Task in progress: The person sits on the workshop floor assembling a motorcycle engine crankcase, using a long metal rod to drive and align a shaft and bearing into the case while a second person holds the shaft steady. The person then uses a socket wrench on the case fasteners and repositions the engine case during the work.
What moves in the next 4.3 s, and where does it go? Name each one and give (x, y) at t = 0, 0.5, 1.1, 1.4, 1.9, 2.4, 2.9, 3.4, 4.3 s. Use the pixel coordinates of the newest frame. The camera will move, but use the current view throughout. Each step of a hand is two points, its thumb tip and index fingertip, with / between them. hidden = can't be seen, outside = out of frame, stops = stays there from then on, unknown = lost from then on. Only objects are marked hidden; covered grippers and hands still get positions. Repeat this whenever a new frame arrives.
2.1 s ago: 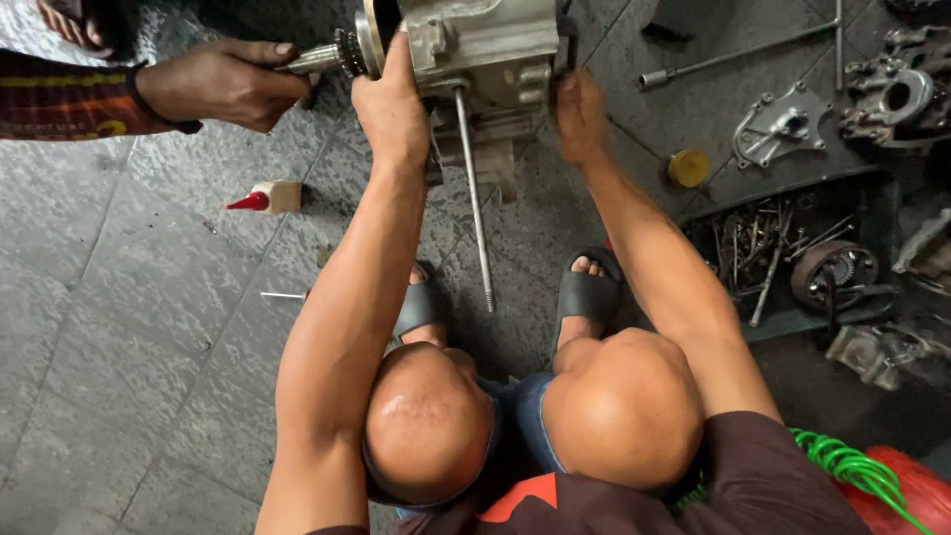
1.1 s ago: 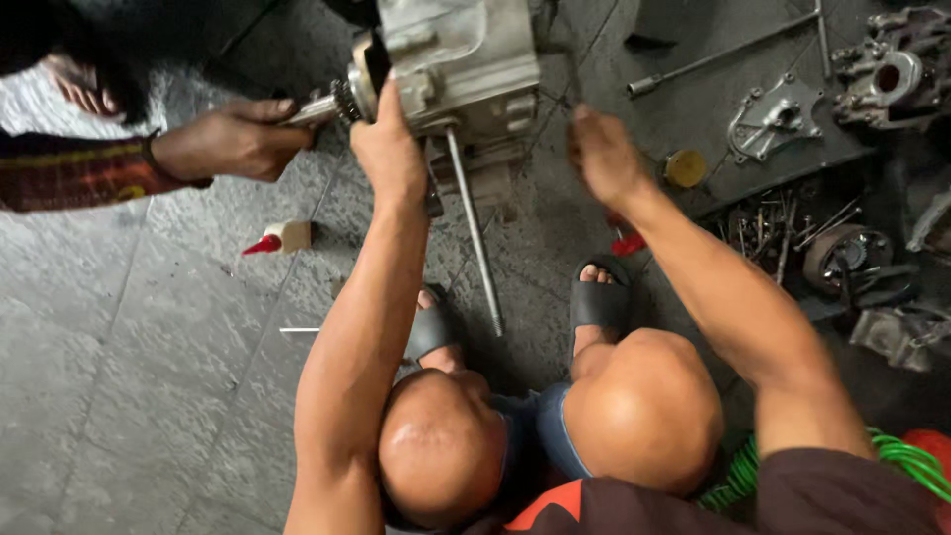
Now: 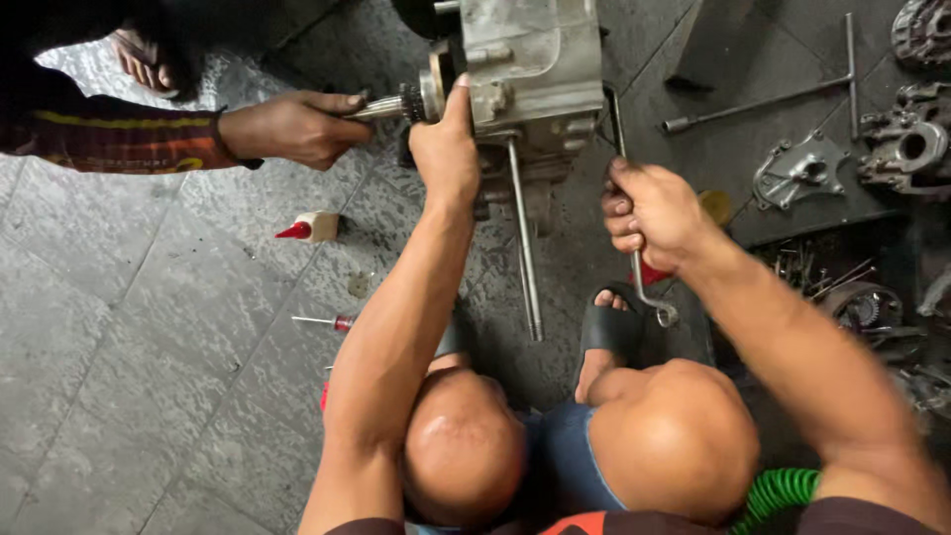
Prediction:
silver engine crankcase: (532, 74) (504, 80) (544, 58) (548, 66) (521, 81) (550, 51) (565, 54) (539, 76) (571, 52)
offset ring wrench: (629, 205) (615, 130) (586, 178) (625, 212) (613, 135) (621, 169) (630, 205) (609, 125) (632, 194)
left hand: (460, 84)/(469, 102) (438, 83)/(457, 96) (470, 71)/(482, 100) (472, 72)/(484, 106) (452, 76)/(469, 96) (474, 63)/(484, 96) (483, 61)/(492, 97) (465, 67)/(477, 91) (489, 62)/(494, 84)
right hand: (617, 162)/(617, 189) (598, 120)/(584, 144) (599, 112)/(593, 149) (623, 146)/(622, 185) (603, 121)/(592, 145) (585, 103)/(576, 122) (645, 132)/(643, 174) (604, 108)/(590, 135) (648, 128)/(641, 173)

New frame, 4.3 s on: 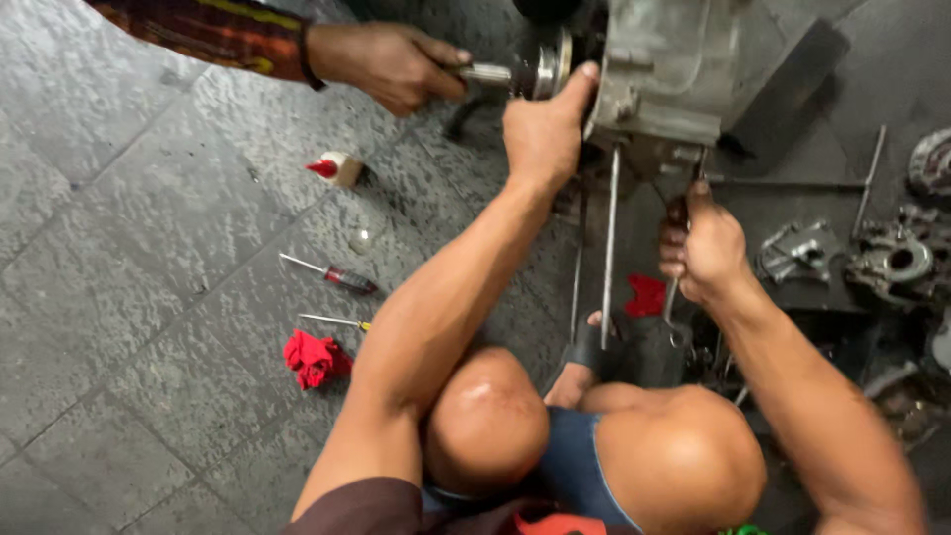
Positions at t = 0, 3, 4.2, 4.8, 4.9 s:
silver engine crankcase: (669, 86) hidden (558, 113) stops
offset ring wrench: (687, 238) (622, 310) stops
T-handle socket wrench: (788, 183) (743, 201) (733, 168) (601, 203) (612, 199)
left hand: (590, 69)/(579, 90) (512, 147)/(518, 170) (522, 289)/(511, 268) (543, 253)/(543, 262) (558, 239)/(555, 248)
right hand: (701, 180)/(682, 219) (730, 155)/(722, 187) (748, 415)/(748, 420) (445, 379)/(445, 368) (509, 368)/(509, 354)

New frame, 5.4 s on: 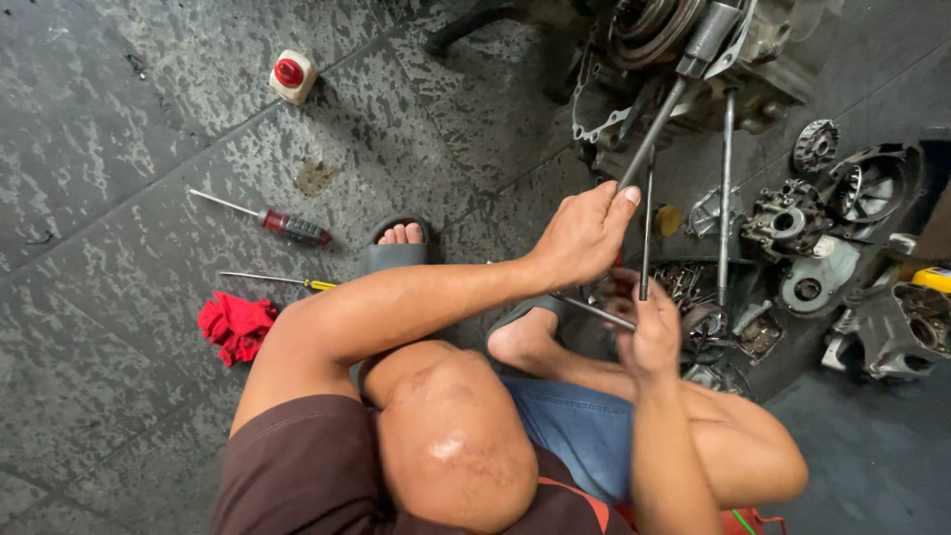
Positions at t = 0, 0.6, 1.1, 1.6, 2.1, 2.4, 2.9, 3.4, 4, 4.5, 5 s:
T-handle socket wrench: (642, 156) (652, 155) (631, 169) (492, 251) (699, 160) (816, 245) (872, 140) (905, 89) (898, 126) (888, 112) (904, 109)
left hand: (632, 189)/(614, 211) (657, 174)/(631, 201) (623, 202)/(608, 222) (541, 223)/(527, 216) (703, 159)/(699, 135) (756, 200)/(771, 173) (668, 179)/(647, 151) (707, 115)/(696, 125) (704, 120)/(721, 146) (707, 116)/(730, 138) (705, 115)/(726, 139)
right hand: (647, 285)/(622, 274) (677, 279)/(625, 262) (656, 285)/(610, 278) (507, 313)/(493, 309) (770, 340)/(793, 269) (811, 253)/(851, 217) outside outside outside unknown

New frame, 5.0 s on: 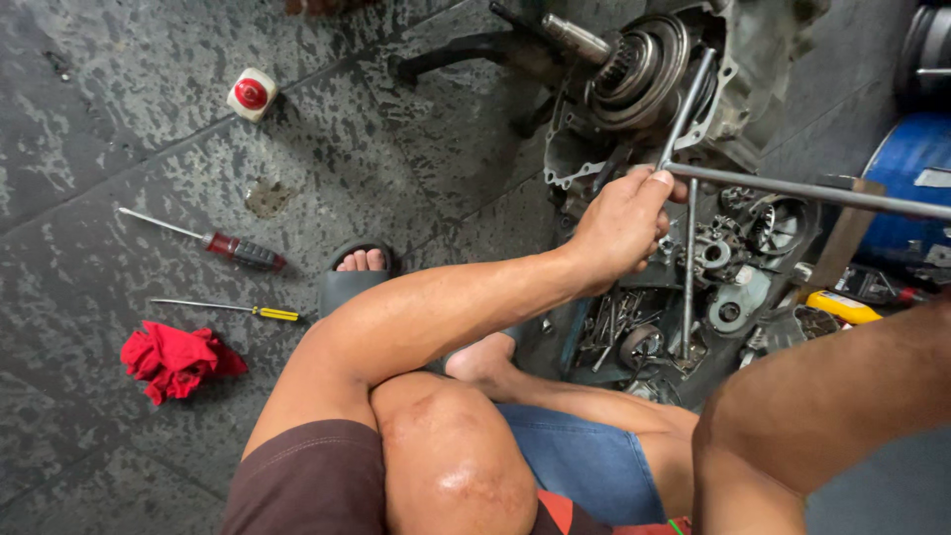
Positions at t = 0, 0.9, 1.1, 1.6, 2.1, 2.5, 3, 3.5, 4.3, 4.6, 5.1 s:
silver engine crankcase: (728, 86) (728, 86) (728, 86) (728, 86) (728, 86) (728, 86) (728, 86) (728, 86) (685, 147) (685, 156) (679, 144)
offset ring wrench: (560, 281) (560, 281) (560, 281) (560, 281) (560, 281) (560, 281) (560, 281) (570, 262) (647, 171) stops
T-handle socket wrench: (825, 193) (852, 189) (842, 190) (846, 194) (861, 192) (847, 187) (723, 158) (593, 71) outside outside outside
left hand: (663, 177)/(679, 198) (667, 175)/(675, 198) (659, 170)/(670, 186) (657, 172)/(676, 191) (663, 171)/(679, 194) (662, 168)/(676, 193) (603, 154)/(594, 171) (599, 44)/(566, 30) (566, 62)/(555, 56) (553, 84)/(562, 109) (536, 124)/(542, 142)

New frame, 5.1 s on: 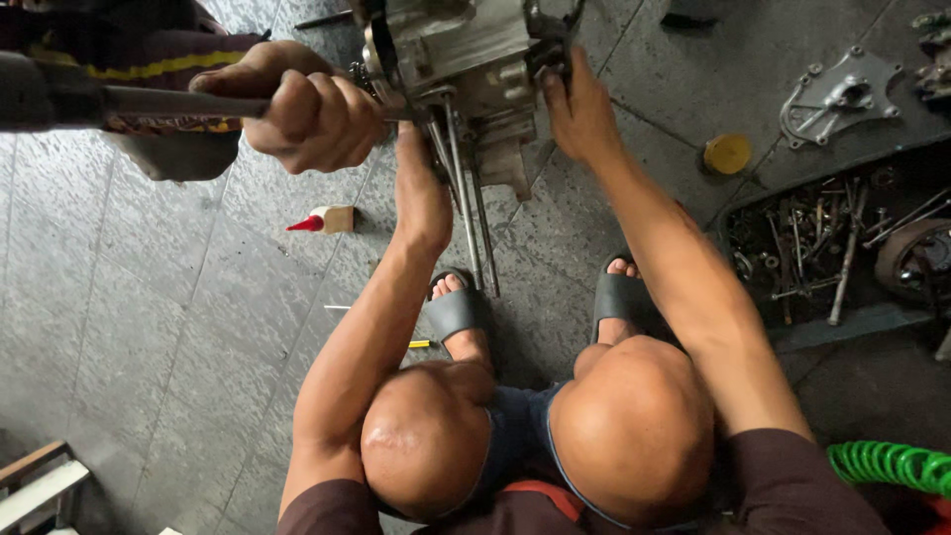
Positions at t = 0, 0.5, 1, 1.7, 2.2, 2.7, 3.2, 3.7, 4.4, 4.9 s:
silver engine crankcase: (464, 52) (485, 53) (519, 13) (507, 42) (518, 47) (485, 47) (469, 63) (466, 58) (505, 48) (466, 58)
offset ring wrench: (568, 71) (547, 77) hidden hidden (496, 237) (572, 113) (571, 81) (549, 64) (561, 130) (568, 82)
T-handle socket wrench: (238, 107) (290, 63) outside outside outside (308, 144) (244, 157) (249, 154) (347, 160) (238, 178)
left hand: (408, 126)/(451, 126) (470, 132)/(440, 120) (529, 97)/(457, 97) (517, 74)/(475, 106) (526, 73)/(475, 105) (494, 127)/(476, 144) (478, 135)/(475, 143) (480, 133)/(479, 147) (508, 131)/(484, 156) (480, 138)/(475, 147)
right hand: (548, 66)/(548, 44) (560, 59)/(549, 68) (546, 54)/(528, 68) (515, 68)/(509, 95) (611, 96)/(602, 143) (604, 119)/(605, 151) (565, 75)/(558, 82) (542, 63)/(535, 44) (617, 162)/(626, 196) (560, 89)/(559, 95)

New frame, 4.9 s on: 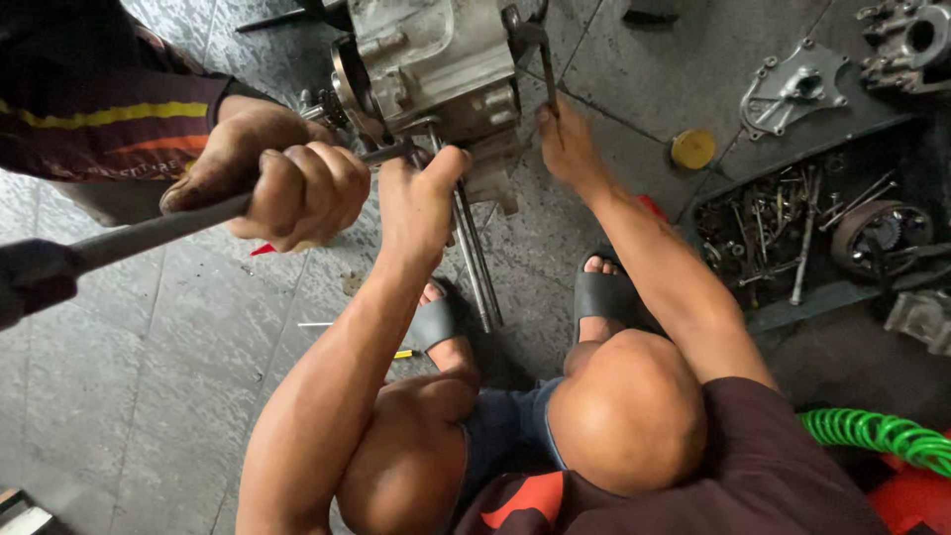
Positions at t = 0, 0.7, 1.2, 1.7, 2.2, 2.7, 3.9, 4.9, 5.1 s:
silver engine crankcase: (438, 71) (431, 71) (438, 43) (437, 54) (429, 59) (454, 51) (429, 62) stops
offset ring wrench: (553, 104) (532, 71) (539, 103) (591, 151) (553, 97) (554, 91) (543, 91) (573, 127) (558, 100)
T-handle socket wrench: (201, 218) (178, 229) (238, 200) (213, 227) (162, 232) (261, 198) (164, 227) (170, 227) (155, 232)
left hand: (459, 156)/(454, 164) (455, 155)/(449, 161) (461, 149)/(450, 170) (462, 158)/(457, 180) (455, 157)/(448, 178) (475, 149)/(459, 171) (455, 156)/(445, 175) (453, 155)/(442, 182) (451, 157)/(439, 182)
right hand: (533, 95)/(531, 99) (512, 65)/(507, 54) (528, 91)/(529, 117) (578, 160)/(585, 188) (539, 106)/(540, 102) (543, 90)/(529, 91) (534, 92)/(529, 87) (565, 133)/(571, 146) (545, 107)/(549, 112)

